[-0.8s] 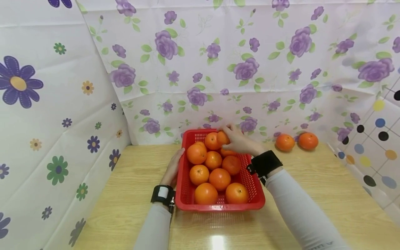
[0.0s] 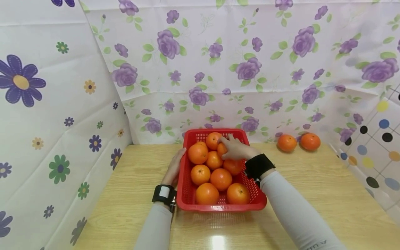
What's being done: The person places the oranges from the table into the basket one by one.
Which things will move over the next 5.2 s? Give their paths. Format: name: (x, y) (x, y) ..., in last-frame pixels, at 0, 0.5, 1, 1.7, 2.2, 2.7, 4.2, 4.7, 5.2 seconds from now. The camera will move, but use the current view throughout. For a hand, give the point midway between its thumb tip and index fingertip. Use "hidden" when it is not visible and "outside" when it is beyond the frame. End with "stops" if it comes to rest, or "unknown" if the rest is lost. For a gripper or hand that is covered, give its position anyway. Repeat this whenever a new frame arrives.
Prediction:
right hand: (217, 148) (215, 147) (216, 144) (234, 129) (247, 126) (259, 126) (278, 138) stops

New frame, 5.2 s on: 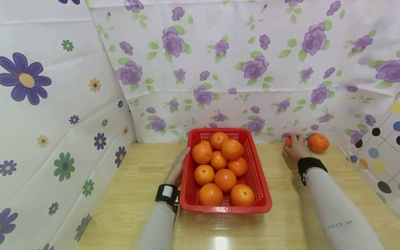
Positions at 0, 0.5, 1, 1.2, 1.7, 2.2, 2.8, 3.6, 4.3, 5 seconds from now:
orange: (292, 143) (293, 144) (293, 144) (293, 142) (291, 139) (289, 138) (281, 133) (263, 131) (239, 138) (224, 152)
right hand: (283, 141) (282, 142) (283, 142) (283, 140) (280, 136) (278, 135) (271, 130) (252, 128) (229, 137) (214, 154)

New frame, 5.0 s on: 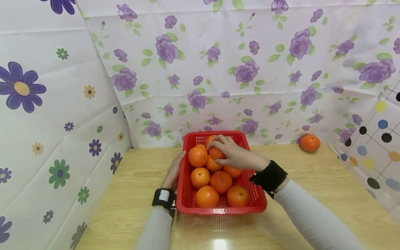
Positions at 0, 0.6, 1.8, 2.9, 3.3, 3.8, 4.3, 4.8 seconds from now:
orange: (218, 154) (214, 164) stops
right hand: (208, 156) (203, 167) (203, 167) (217, 144) (236, 134) (257, 125) (276, 125) (286, 129)

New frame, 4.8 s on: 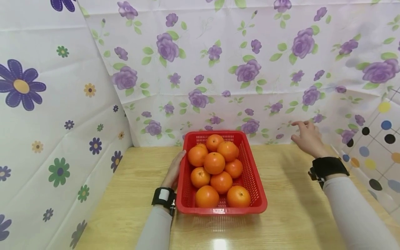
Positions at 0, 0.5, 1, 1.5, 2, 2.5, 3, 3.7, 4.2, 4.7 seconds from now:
orange: (311, 144) (311, 144) (310, 143) (309, 141) (309, 143) (310, 145) (310, 144) (304, 137) (292, 129) (285, 128)
right hand: (288, 129) (299, 133) (303, 137) (301, 140) (299, 142) (299, 146) (299, 143) (292, 135) (280, 128) (273, 126)

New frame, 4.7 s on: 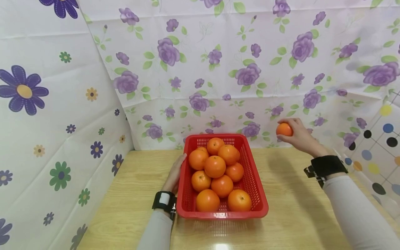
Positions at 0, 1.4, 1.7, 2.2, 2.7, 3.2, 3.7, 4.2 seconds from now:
orange: (285, 131) (257, 138) (249, 144) (239, 152) (234, 162) (235, 171) (237, 178) (238, 177)
right hand: (273, 129) (245, 139) (237, 146) (228, 155) (223, 165) (225, 174) (226, 180) (228, 181)

